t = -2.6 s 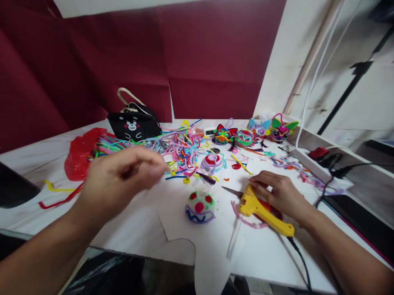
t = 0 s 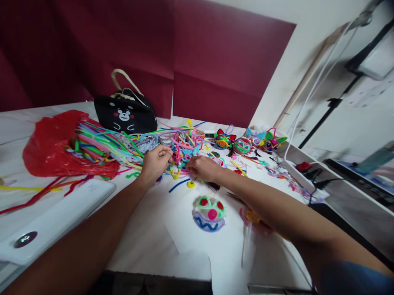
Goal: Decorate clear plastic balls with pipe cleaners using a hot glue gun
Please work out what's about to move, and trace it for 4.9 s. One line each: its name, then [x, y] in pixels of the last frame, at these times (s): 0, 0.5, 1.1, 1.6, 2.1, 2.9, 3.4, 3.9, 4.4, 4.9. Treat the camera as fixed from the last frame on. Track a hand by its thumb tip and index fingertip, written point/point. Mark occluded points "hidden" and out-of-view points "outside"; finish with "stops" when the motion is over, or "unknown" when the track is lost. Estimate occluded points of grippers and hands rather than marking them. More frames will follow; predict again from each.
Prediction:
short blue pipe cleaner: [179, 184] [179, 184] [179, 184] [179, 184] [177, 185] [207, 176] [220, 187] [234, 186] [257, 201] [252, 208]
tangle of colorful pipe cleaner scraps: [183, 154] [180, 158] [190, 157] [191, 159] [189, 158] stops
left hand: [173, 153]/[172, 153] [171, 157]/[173, 153] [188, 161]/[190, 158] [189, 166]/[189, 169] [182, 162]/[183, 164] [189, 169]/[191, 168] [212, 188]/[216, 190] [210, 205]/[211, 185] [204, 231]/[213, 195] [203, 225]/[213, 203]
right hand: [193, 169]/[187, 171] [189, 166]/[186, 166] [196, 162]/[197, 157] [199, 163]/[200, 159] [187, 181]/[184, 183] [221, 178]/[213, 177] [230, 189]/[223, 189] [248, 190]/[244, 191] [272, 208]/[265, 207] [267, 215]/[262, 215]

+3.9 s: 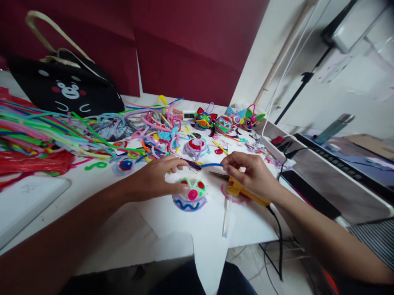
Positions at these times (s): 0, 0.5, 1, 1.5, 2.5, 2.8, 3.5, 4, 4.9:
clear ball with pipe cleaner face: [190, 194] [189, 193] [190, 193] [192, 184] [192, 164] [193, 160] [191, 160] stops
short blue pipe cleaner: [212, 165] [235, 177] [231, 185] [227, 176] [207, 148] [209, 145] [203, 146] [204, 147] [199, 149]
left hand: [188, 188]/[189, 167] [184, 214]/[193, 177] [183, 209]/[193, 185] [188, 196]/[196, 169] [192, 182]/[184, 145] [187, 172]/[180, 143] [177, 157]/[180, 154] [179, 157]/[179, 155] [181, 159]/[179, 156]
right hand: [227, 168]/[223, 169] [249, 181]/[243, 181] [245, 188]/[240, 189] [232, 182]/[232, 184] [210, 161]/[213, 157] [210, 157]/[213, 153] [208, 160]/[211, 155] [209, 160]/[211, 156] [216, 145]/[209, 147]

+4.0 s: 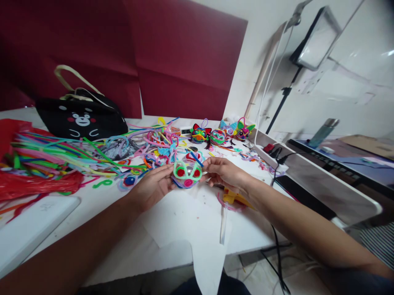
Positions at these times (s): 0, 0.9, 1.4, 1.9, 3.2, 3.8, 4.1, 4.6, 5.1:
clear ball with pipe cleaner face: [187, 173] [188, 175] [187, 177] [187, 179] [184, 179] [181, 178] [180, 177] stops
short blue pipe cleaner: [197, 160] [192, 162] [186, 164] [186, 166] [184, 169] stops
left hand: [177, 170]/[177, 168] [178, 172]/[177, 169] [180, 172]/[180, 170] [181, 172]/[182, 172] [183, 174]/[181, 175] [181, 173]/[179, 174] [180, 173]/[177, 174] stops
right hand: [203, 171]/[205, 167] [207, 157]/[202, 160] [202, 156]/[195, 160] [201, 155]/[193, 160] [195, 165]/[193, 168] [194, 170]/[190, 172] [191, 171]/[189, 174] [189, 173]/[187, 173] [190, 172]/[187, 172]

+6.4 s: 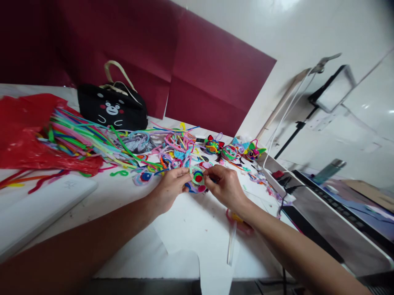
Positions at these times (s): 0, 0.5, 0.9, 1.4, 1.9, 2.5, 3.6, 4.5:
clear ball with pipe cleaner face: [197, 179] [197, 180] [197, 180] [197, 180] [197, 180] [197, 184] [188, 179] [188, 179]
short blue pipe cleaner: [201, 171] [201, 172] [200, 173] [200, 173] [200, 172] [202, 170] [235, 193] [253, 193]
left hand: [196, 176]/[193, 177] [197, 176]/[194, 177] [197, 177]/[196, 177] [197, 177]/[197, 177] [197, 174]/[195, 174] [193, 176]/[192, 178] [227, 189]/[218, 204] [247, 197]/[244, 202]
right hand: [207, 177]/[203, 177] [207, 178]/[203, 178] [207, 178]/[203, 179] [206, 178]/[203, 179] [207, 177]/[205, 178] [210, 174]/[209, 175] [239, 198]/[239, 200] [262, 197]/[259, 196]

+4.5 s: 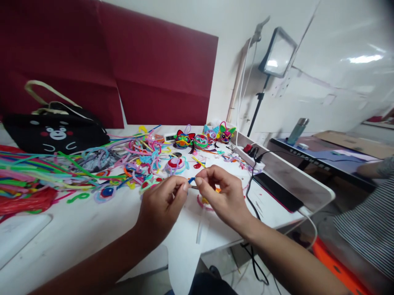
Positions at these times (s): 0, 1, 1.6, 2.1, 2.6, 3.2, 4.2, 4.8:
short blue pipe cleaner: [192, 180] [178, 185] [179, 186] [179, 188] [175, 185] [169, 180] stops
yellow hot glue gun: [209, 197] [219, 194] [237, 183] [238, 181] [242, 185] stops
red-handled scissors: [209, 190] [209, 190] [209, 190] [209, 190] [207, 189] [204, 189] [192, 193] [190, 195]
bent pink pipe cleaner: [204, 206] [204, 206] [204, 206] [204, 206] [202, 199] [198, 190] [176, 210] [176, 210]
left hand: [186, 186]/[187, 191] [173, 187]/[172, 194] [175, 188]/[173, 197] [177, 190]/[175, 198] [172, 188]/[172, 197] [168, 184]/[166, 194] [169, 185]/[169, 199] [169, 188]/[169, 199]
right hand: [199, 181]/[198, 180] [231, 208]/[224, 197] [248, 192]/[244, 183] [239, 190]/[232, 185] unknown

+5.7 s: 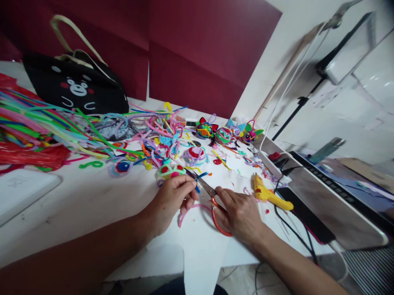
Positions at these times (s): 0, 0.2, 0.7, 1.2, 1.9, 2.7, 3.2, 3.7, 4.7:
short blue pipe cleaner: [199, 178] [199, 179] [198, 190] [204, 191] [200, 187] stops
red-handled scissors: [213, 196] [213, 196] [226, 196] [233, 200] [246, 208] stops
right hand: [216, 203]/[214, 192] [217, 203]/[214, 193] [228, 203]/[227, 199] [211, 195]/[205, 190] [206, 192]/[203, 198] [206, 192]/[200, 199] [207, 192]/[200, 193] [206, 194]/[199, 197] [208, 190]/[205, 198]

